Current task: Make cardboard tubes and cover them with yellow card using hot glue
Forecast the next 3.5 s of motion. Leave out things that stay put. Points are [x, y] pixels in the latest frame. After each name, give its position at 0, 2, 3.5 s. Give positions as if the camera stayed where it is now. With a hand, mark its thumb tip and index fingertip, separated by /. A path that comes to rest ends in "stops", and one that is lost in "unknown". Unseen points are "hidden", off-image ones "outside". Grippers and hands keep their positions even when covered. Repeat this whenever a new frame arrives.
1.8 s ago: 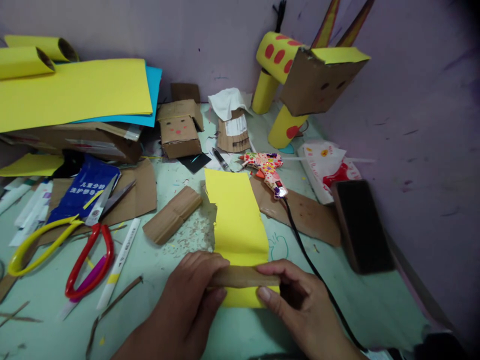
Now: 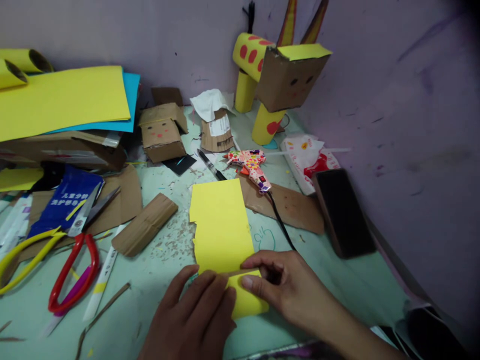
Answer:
yellow card strip: [222, 238] [231, 229] [205, 237]
left hand: [227, 308]/[235, 299] [222, 281]/[247, 263] [209, 303]/[211, 273]
right hand: [243, 273]/[241, 272] [246, 239]/[252, 237] [241, 297]/[236, 264]

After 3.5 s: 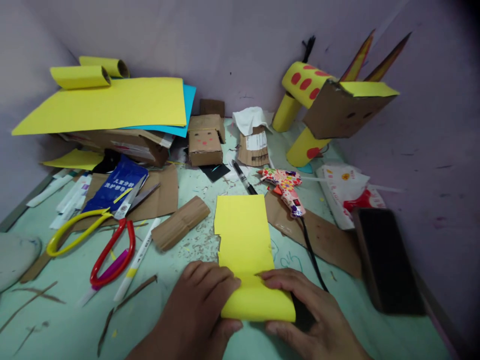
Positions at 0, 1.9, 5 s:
brown cardboard tube: hidden [260, 300] [199, 225]
yellow card strip: [245, 250] [251, 250] [231, 186]
right hand: [268, 322]/[266, 285] [311, 256]/[302, 234] [282, 273]/[253, 266]

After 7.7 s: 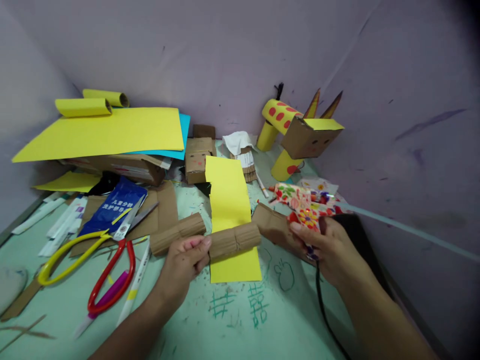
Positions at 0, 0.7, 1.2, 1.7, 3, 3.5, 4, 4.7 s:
floral hot glue gun: [299, 202] [269, 267] [268, 270] [266, 270] hidden [300, 261] [303, 259] [303, 207]
left hand: [212, 238]/[202, 262] [221, 249]/[213, 268] [221, 250]/[215, 270] [222, 248]/[216, 272] [222, 247]/[215, 273] stops
right hand: [288, 230]/[297, 237] [267, 282]/[257, 255] [264, 283]/[255, 250] [260, 281]/[252, 249] unknown

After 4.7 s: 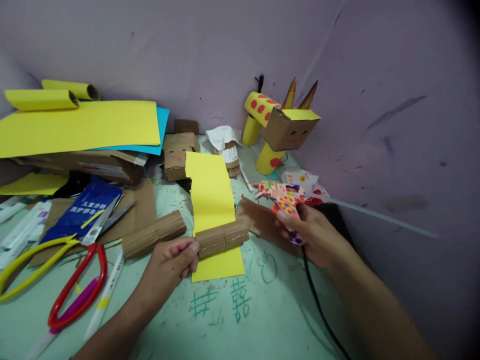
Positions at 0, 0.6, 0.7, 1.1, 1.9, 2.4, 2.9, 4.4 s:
brown cardboard tube: [221, 238] [220, 239] [220, 237] [220, 236] [224, 241] [227, 246] [230, 255] [228, 251]
yellow card strip: [214, 210] [214, 210] [214, 210] [214, 210] [217, 212] [219, 212] stops
floral hot glue gun: [283, 199] [258, 191] stops
left hand: [202, 242]/[194, 270] [200, 241]/[194, 270] [198, 242]/[193, 269] [196, 242]/[189, 267] [199, 245]/[191, 272] [203, 251]/[193, 279] [208, 264]/[199, 293] [205, 260]/[197, 287]
right hand: [275, 212]/[279, 211] [267, 231]/[271, 224] [255, 271]/[253, 266] [241, 272]/[239, 273] [260, 270]/[248, 271] [258, 261]/[258, 265] [261, 271]/[260, 275] [261, 264]/[260, 270]

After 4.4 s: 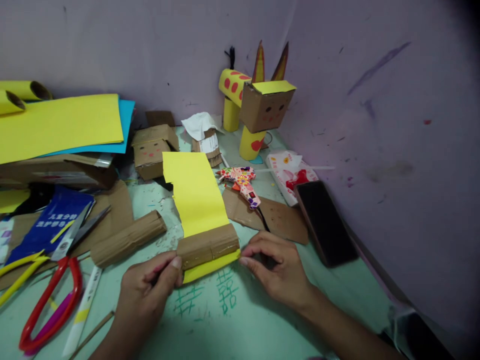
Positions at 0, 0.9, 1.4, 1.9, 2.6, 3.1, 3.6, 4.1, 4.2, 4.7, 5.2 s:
brown cardboard tube: [209, 246] [211, 254] [213, 254] [213, 255] [212, 253] [212, 255] [214, 254] stops
left hand: [182, 259]/[176, 288] [185, 270]/[180, 296] [186, 272]/[180, 299] [189, 272]/[182, 298] [189, 272]/[181, 298] [178, 268]/[181, 281] [193, 294]/[194, 295] [181, 284]/[183, 291] [180, 280]/[184, 285] [190, 263]/[181, 294] [189, 266]/[188, 296]
right hand: [242, 255]/[242, 261] [247, 259]/[247, 265] [249, 257]/[249, 264] [248, 255]/[253, 263] [245, 251]/[244, 233] [240, 248]/[244, 225] [241, 248]/[245, 224] [242, 247]/[247, 224] [243, 245]/[248, 223] [232, 267]/[241, 225] [229, 258]/[239, 225]

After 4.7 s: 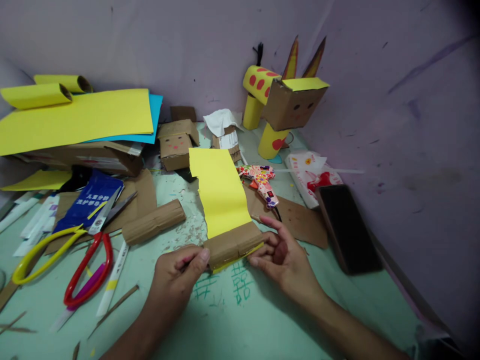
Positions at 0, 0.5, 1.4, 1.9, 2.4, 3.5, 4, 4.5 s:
brown cardboard tube: [233, 245] [234, 244] [236, 243] [236, 243] [238, 246] [244, 262] [244, 260] [243, 255]
left hand: [210, 250]/[200, 278] [209, 253]/[207, 280] [218, 265]/[208, 279] [218, 266]/[210, 275] [215, 269]/[211, 274] [212, 204]/[210, 214] [207, 222]/[204, 201] [214, 270]/[210, 237]
right hand: [249, 260]/[259, 220] [247, 251]/[256, 221] [248, 251]/[255, 222] [248, 250]/[255, 222] [253, 256]/[261, 222] [260, 249]/[264, 229] [260, 247]/[265, 228] [259, 239]/[263, 222]

